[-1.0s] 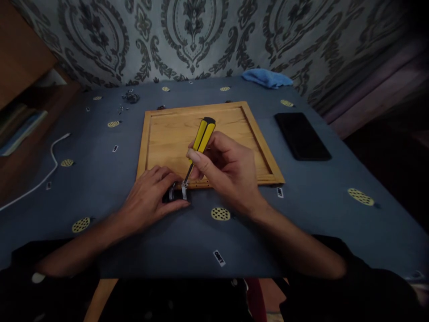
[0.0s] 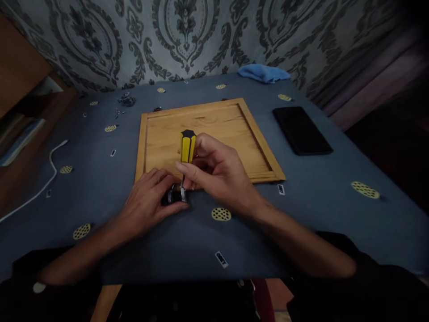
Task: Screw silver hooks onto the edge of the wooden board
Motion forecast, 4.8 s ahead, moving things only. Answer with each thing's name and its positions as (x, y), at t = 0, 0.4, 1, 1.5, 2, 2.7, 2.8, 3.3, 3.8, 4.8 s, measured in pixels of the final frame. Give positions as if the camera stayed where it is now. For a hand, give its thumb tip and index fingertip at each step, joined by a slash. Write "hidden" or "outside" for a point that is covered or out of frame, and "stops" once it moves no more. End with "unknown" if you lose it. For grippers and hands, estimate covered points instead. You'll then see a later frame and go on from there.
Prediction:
yellow and black screwdriver: (187, 153) (186, 153) (189, 156) (190, 156) (199, 144) (192, 150) (191, 149) (191, 152) (186, 155) (192, 150)
right hand: (169, 166)/(186, 163) (170, 166)/(192, 168) (170, 172)/(194, 167) (169, 172)/(189, 169) (177, 156)/(200, 162) (172, 167)/(189, 166) (173, 165)/(192, 169) (171, 168)/(193, 168) (172, 171)/(188, 170) (172, 167)/(197, 166)

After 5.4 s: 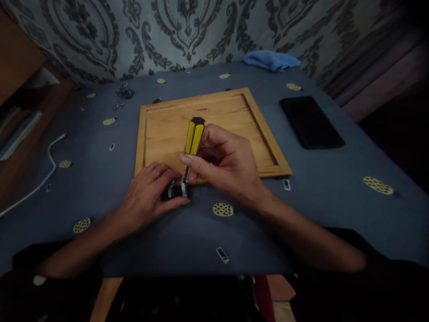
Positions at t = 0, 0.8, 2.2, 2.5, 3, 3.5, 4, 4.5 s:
yellow and black screwdriver: (193, 141) (187, 149) (193, 145) (201, 137) (194, 142) (188, 146) (186, 152) (183, 150)
left hand: (191, 199)/(182, 180) (191, 198)/(184, 176) (190, 197)/(183, 178) (190, 198)/(181, 180) (190, 198)/(183, 179) (191, 198)/(183, 178) (192, 144)/(179, 116) (198, 145)/(188, 134)
right hand: (172, 159)/(199, 160) (168, 169)/(187, 162) (169, 165)/(184, 161) (174, 155)/(190, 151) unknown

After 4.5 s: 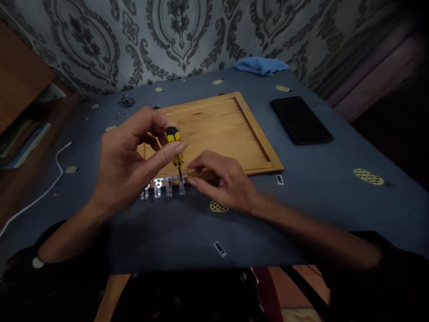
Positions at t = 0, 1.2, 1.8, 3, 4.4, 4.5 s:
left hand: (188, 143)/(179, 134) (178, 151)/(182, 123) (184, 147)/(182, 123) (188, 156)/(189, 132) (179, 150)/(187, 127) (180, 149)/(187, 130)
right hand: (186, 179)/(186, 172) (194, 200)/(179, 188) stops

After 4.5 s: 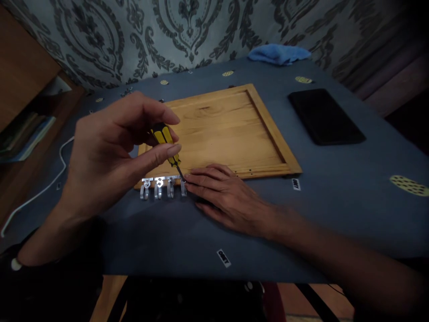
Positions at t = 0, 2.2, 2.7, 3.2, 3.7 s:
left hand: (180, 146)/(189, 124) (167, 146)/(186, 119) (182, 144)/(186, 131) (180, 150)/(180, 128) (182, 146)/(185, 131)

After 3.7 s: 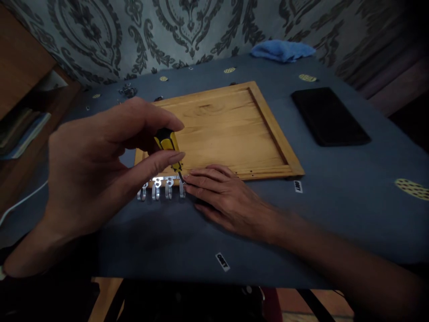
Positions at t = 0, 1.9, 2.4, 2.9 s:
yellow and black screwdriver: (172, 150) hidden hidden (162, 145)

